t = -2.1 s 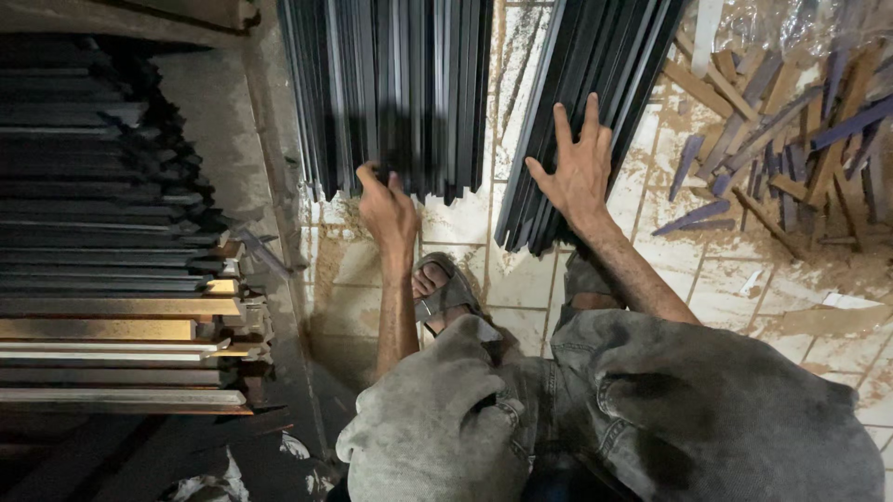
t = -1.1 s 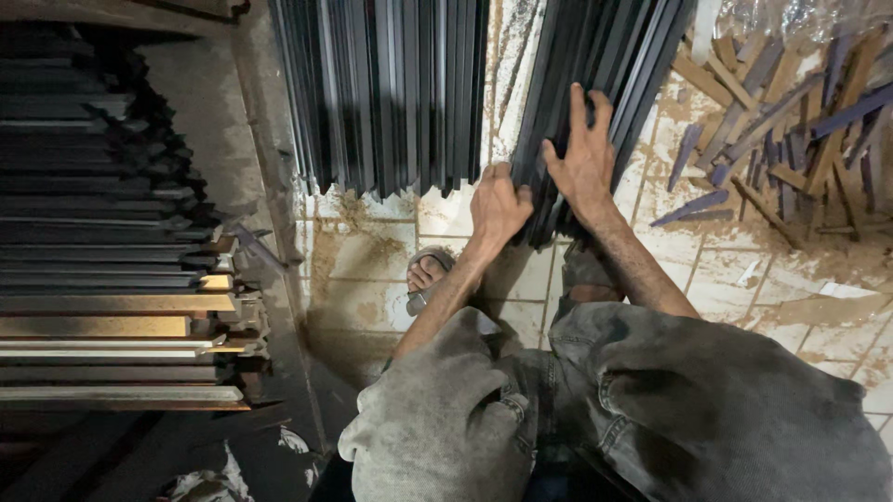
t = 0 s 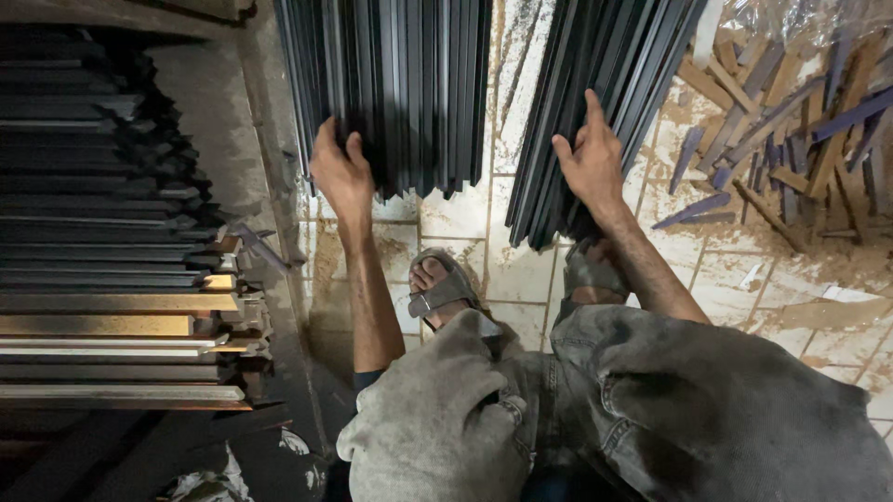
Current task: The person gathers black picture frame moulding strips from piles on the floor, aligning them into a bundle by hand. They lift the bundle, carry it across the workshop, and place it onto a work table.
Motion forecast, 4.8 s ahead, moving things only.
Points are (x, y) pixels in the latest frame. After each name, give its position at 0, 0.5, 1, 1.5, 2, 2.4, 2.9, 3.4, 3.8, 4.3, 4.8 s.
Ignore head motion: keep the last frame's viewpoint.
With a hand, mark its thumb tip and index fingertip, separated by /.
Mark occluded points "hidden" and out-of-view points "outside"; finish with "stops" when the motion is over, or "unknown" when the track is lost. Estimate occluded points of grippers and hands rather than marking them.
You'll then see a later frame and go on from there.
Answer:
black moulding strip: hidden (540, 105) (537, 108) (401, 85) hidden hidden hidden hidden hidden hidden hidden
black moulding strip: hidden hidden hidden hidden hidden (530, 103) (531, 110) (402, 86) (376, 87) hidden hidden
left hand: (350, 135)/(331, 120) (528, 189)/(512, 169) (525, 188)/(515, 163) (421, 171)/(393, 148) (508, 200)/(489, 165) (506, 214)/(484, 169) (522, 206)/(501, 183) (420, 167)/(414, 163) (377, 141)/(362, 127) (540, 205)/(524, 165) (530, 194)/(515, 152)
right hand: (559, 139)/(595, 91) (548, 155)/(579, 105) (532, 165)/(550, 132) (511, 182)/(539, 134) (512, 195)/(545, 139) (577, 164)/(613, 133) (548, 193)/(648, 144) (551, 191)/(645, 142) (555, 192)/(641, 139) (562, 182)/(643, 136) (549, 184)/(639, 138)

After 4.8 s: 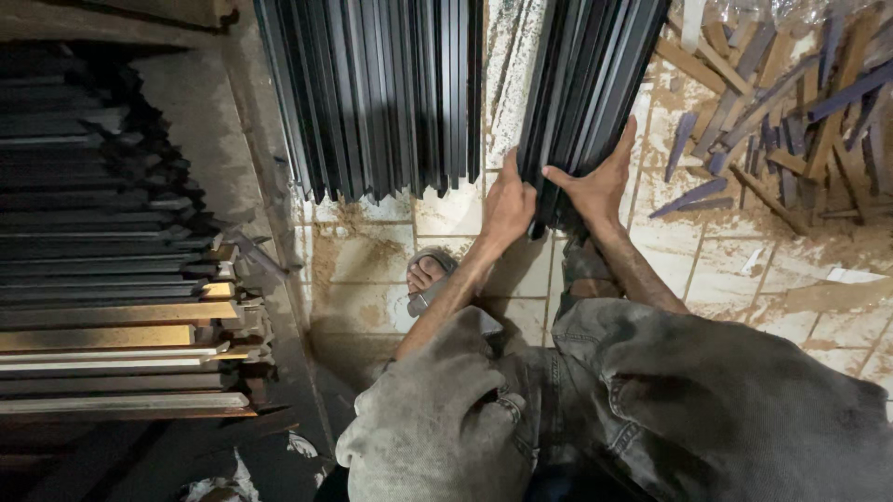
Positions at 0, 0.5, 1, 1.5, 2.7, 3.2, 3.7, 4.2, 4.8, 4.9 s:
black moulding strip: (541, 91) (400, 80) hidden hidden hidden hidden hidden hidden hidden hidden
black moulding strip: hidden hidden hidden (555, 104) (365, 94) hidden hidden hidden hidden hidden
black moulding strip: hidden hidden hidden hidden (533, 105) (533, 105) (550, 101) (496, 91) (359, 90) (362, 90)
left hand: (529, 180)/(512, 138) (410, 146)/(392, 124) (420, 153)/(403, 128) (564, 178)/(542, 159) (386, 145)/(361, 139) (508, 169)/(477, 133) (539, 182)/(525, 153) (485, 174)/(475, 148) (378, 164)/(354, 134) (383, 166)/(359, 138)
right hand: (547, 170)/(637, 118) (546, 172)/(637, 121) (548, 169)/(633, 117) (549, 162)/(610, 119) (552, 165)/(575, 136) (560, 168)/(576, 137) (565, 170)/(567, 143) stops

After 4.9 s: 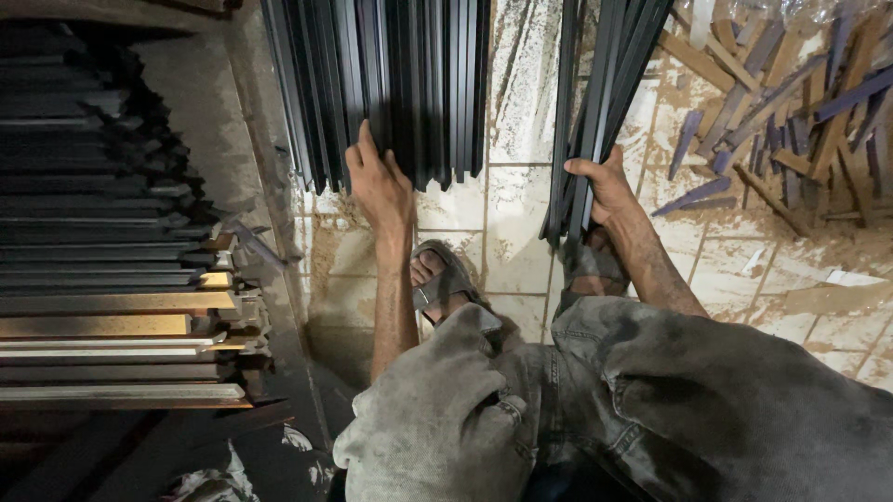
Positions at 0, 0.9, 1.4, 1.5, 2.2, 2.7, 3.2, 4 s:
bundle of black moulding strips: (600, 105) (588, 107) (594, 106) (593, 105) (595, 107) (589, 111) (591, 106) (580, 112)
black moulding strip: hidden (544, 101) (457, 82) (437, 82) hidden hidden hidden hidden
black moulding strip: hidden hidden hidden hidden (526, 84) (548, 98) (436, 83) hidden
left hand: (387, 155)/(365, 125) (542, 206)/(527, 174) (464, 159)/(441, 134) (449, 155)/(426, 127) (507, 168)/(499, 133) (540, 185)/(533, 161) (448, 148)/(430, 122) (533, 187)/(529, 174)
right hand: (569, 165)/(573, 141) (561, 148)/(563, 133) (575, 138)/(558, 148) (570, 143)/(564, 143) (560, 161)/(567, 149) (557, 159)/(561, 143) (553, 160)/(560, 149) (548, 161)/(552, 152)

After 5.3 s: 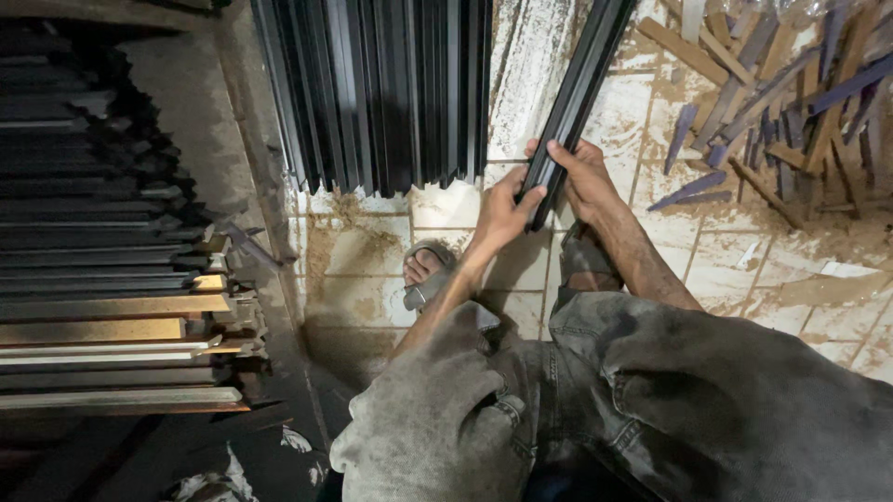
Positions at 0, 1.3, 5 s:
bundle of black moulding strips: (578, 98) (602, 82) hidden
left hand: (542, 187)/(538, 168) (402, 165)/(373, 141) (28, 245)/(38, 226)
right hand: (552, 143)/(543, 140) (581, 142)/(601, 134) outside/(30, 272)

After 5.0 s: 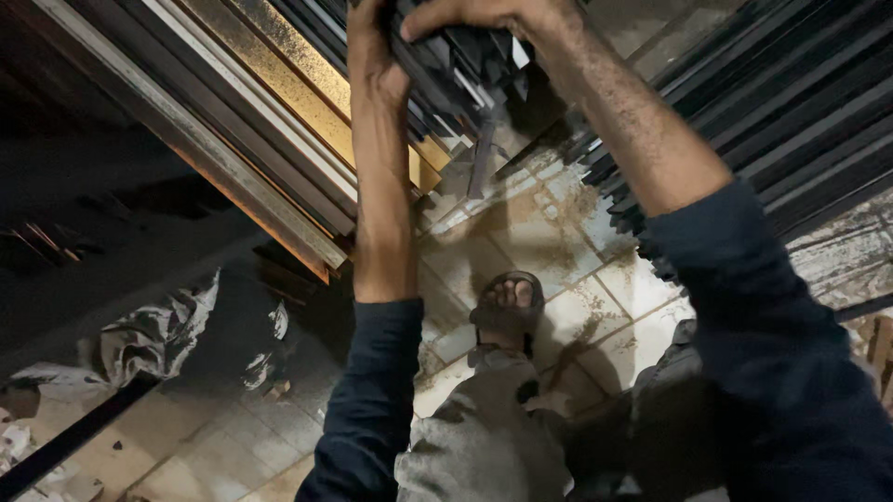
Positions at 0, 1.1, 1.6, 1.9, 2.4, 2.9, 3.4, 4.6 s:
bundle of black moulding strips: (426, 42) outside outside (880, 360) outside outside outside outside
black moulding strip: hidden hidden hidden hidden hidden (785, 276) (805, 235) hidden
left hand: outside (804, 485)/(840, 395) (731, 359)/(749, 301) (731, 339)/(736, 296) (733, 312)/(736, 291) (713, 316)/(733, 287) (728, 272)/(743, 244) (726, 353)/(715, 331)
right hand: (443, 22)/(421, 24) (728, 447)/(856, 433) (714, 363)/(757, 357) (700, 371)/(742, 367) (764, 379)/(845, 381) (708, 350)/(764, 313) (713, 346)/(764, 315) (709, 355)/(773, 319)

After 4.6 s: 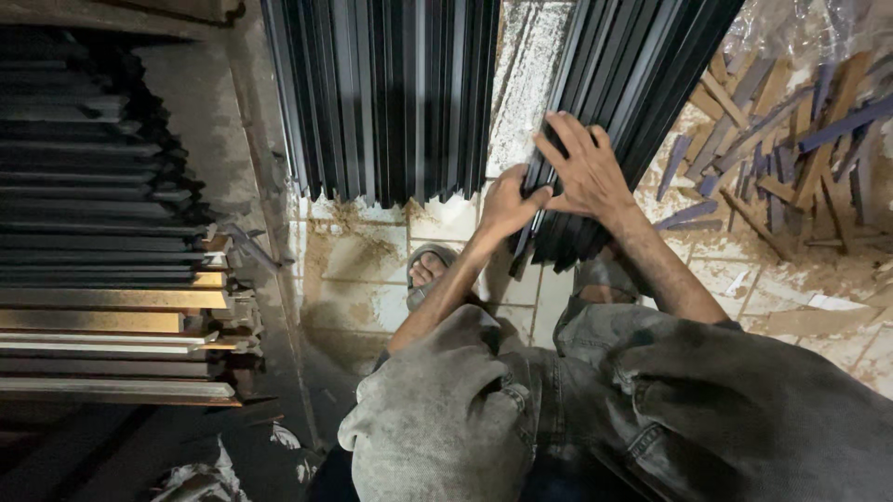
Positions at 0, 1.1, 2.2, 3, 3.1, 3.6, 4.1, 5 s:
black moulding strip: (558, 112) (437, 71) hidden hidden hidden hidden hidden hidden
black moulding strip: hidden hidden (555, 103) (392, 78) (394, 79) hidden hidden hidden
black moulding strip: hidden hidden hidden hidden hidden (438, 70) (538, 15) hidden
left hand: (549, 189)/(536, 177) (446, 139)/(429, 126) (553, 180)/(530, 166) (404, 121)/(387, 107) (408, 120)/(391, 105) (433, 153)/(399, 127) (517, 173)/(508, 136) (548, 206)/(536, 180)
right hand: (542, 201)/(540, 136) (530, 213)/(541, 145) (546, 203)/(555, 139) (561, 228)/(551, 154) (558, 227)/(550, 156) (562, 219)/(546, 159) (563, 210)/(538, 148) (541, 190)/(548, 147)

